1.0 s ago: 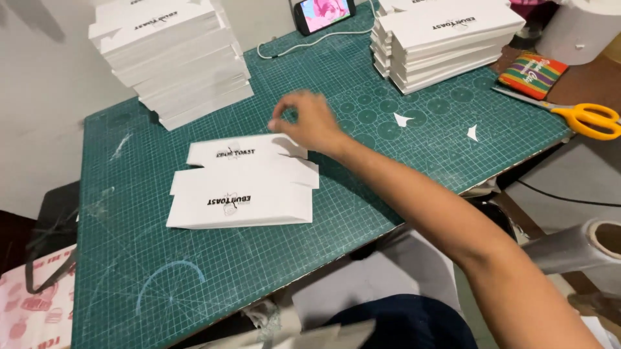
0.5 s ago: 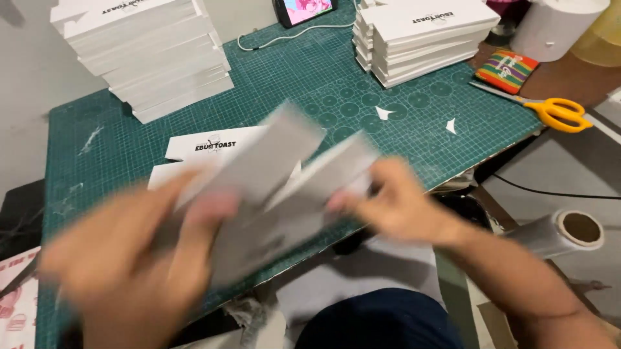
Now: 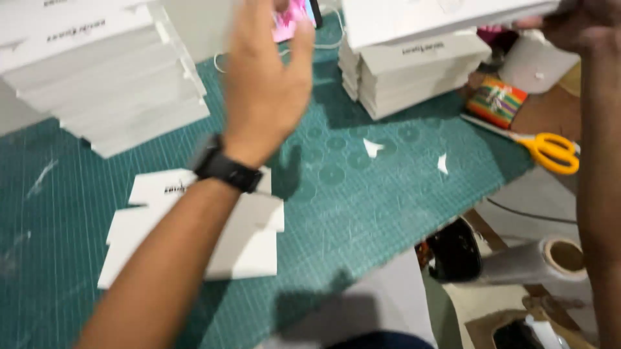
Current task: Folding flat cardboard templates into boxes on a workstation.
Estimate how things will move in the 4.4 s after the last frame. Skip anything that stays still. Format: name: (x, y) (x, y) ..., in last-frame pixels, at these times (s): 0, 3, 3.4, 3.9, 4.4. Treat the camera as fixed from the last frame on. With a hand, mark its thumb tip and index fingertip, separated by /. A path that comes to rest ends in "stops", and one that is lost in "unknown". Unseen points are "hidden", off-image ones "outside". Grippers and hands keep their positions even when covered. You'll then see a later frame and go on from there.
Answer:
bundle of white printed cardboard templates: hidden (407, 23) (409, 24) (413, 13) (413, 101)
left hand: (301, 21)/(289, 2) (362, 51)/(362, 56) (361, 50)/(363, 50) (356, 40)/(335, 46) (338, 106)/(303, 84)

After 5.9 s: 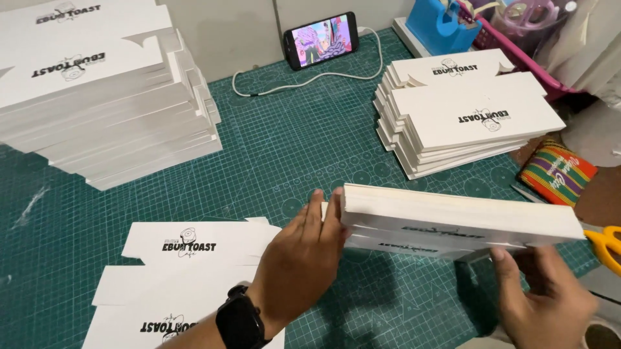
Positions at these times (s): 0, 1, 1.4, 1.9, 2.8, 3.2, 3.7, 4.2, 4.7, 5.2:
bundle of white printed cardboard templates: (451, 227) (448, 226) outside outside outside outside outside outside outside outside
left hand: (348, 230)/(339, 194) (379, 170)/(370, 193) outside outside outside outside outside outside outside outside
right hand: (494, 253)/(507, 237) (538, 228)/(543, 208) outside outside outside outside outside outside outside outside

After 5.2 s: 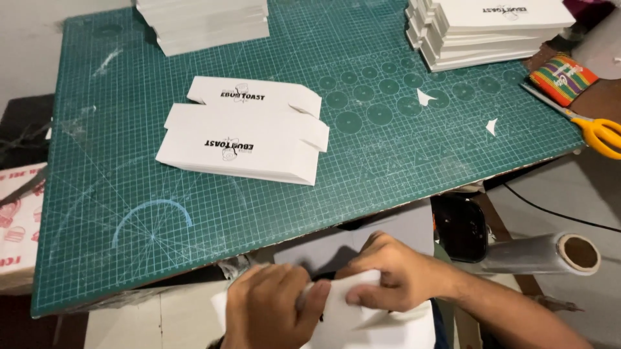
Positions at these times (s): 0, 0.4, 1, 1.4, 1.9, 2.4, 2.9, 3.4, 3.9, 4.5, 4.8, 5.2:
bundle of white printed cardboard templates: (340, 318) (337, 322) (333, 327) (326, 326) (330, 328) (329, 326) (333, 325) (336, 325) stops
left hand: (324, 282)/(296, 292) (316, 278)/(307, 268) (260, 278)/(280, 296) (255, 270)/(280, 291) (259, 271)/(280, 296) (259, 272)/(281, 297) (261, 272)/(280, 298) (261, 272)/(280, 298) (263, 268)/(283, 294) stops
right hand: (344, 300)/(337, 292) (337, 307)/(344, 295) (372, 323)/(328, 280) (372, 311)/(320, 279) (378, 314)/(326, 277) (362, 292)/(352, 280) (374, 310)/(363, 280) (363, 297)/(357, 265) (371, 309)/(357, 276) (361, 292)/(350, 255) (368, 316)/(356, 279) (367, 312)/(354, 276)

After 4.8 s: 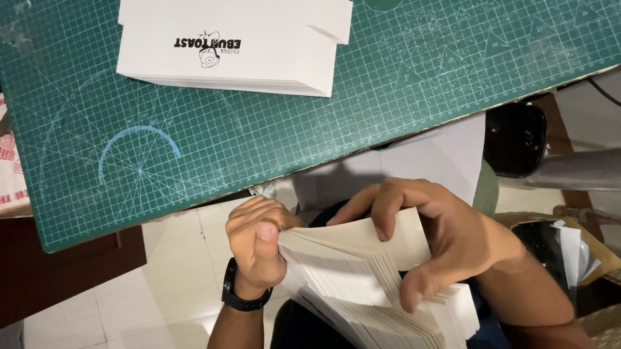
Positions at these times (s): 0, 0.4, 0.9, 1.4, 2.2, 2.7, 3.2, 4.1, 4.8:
bundle of white printed cardboard templates: (359, 286) (362, 287) (361, 286) (363, 284) (363, 283) (364, 284) (366, 283) (369, 283) (372, 284)
left hand: (267, 221)/(298, 239) (268, 222)/(300, 241) (270, 221)/(303, 238) (269, 223)/(307, 234) (269, 224)/(317, 214) (272, 223)/(319, 214) (274, 223)/(320, 215) (279, 224)/(324, 212) (282, 225)/(326, 210)
right hand: (408, 300)/(391, 240) (405, 288)/(389, 235) (402, 296)/(396, 243) (390, 258)/(384, 217) (402, 289)/(399, 242) (398, 267)/(382, 246) (397, 286)/(389, 245) (394, 284)/(388, 241) (392, 248)/(381, 233)

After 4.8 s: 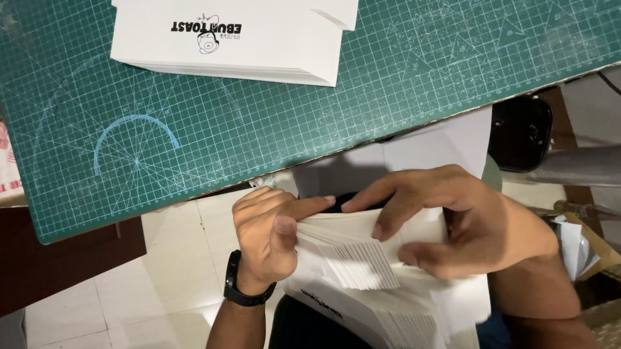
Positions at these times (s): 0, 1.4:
right hand: (398, 245)/(387, 229) (395, 279)/(387, 228)

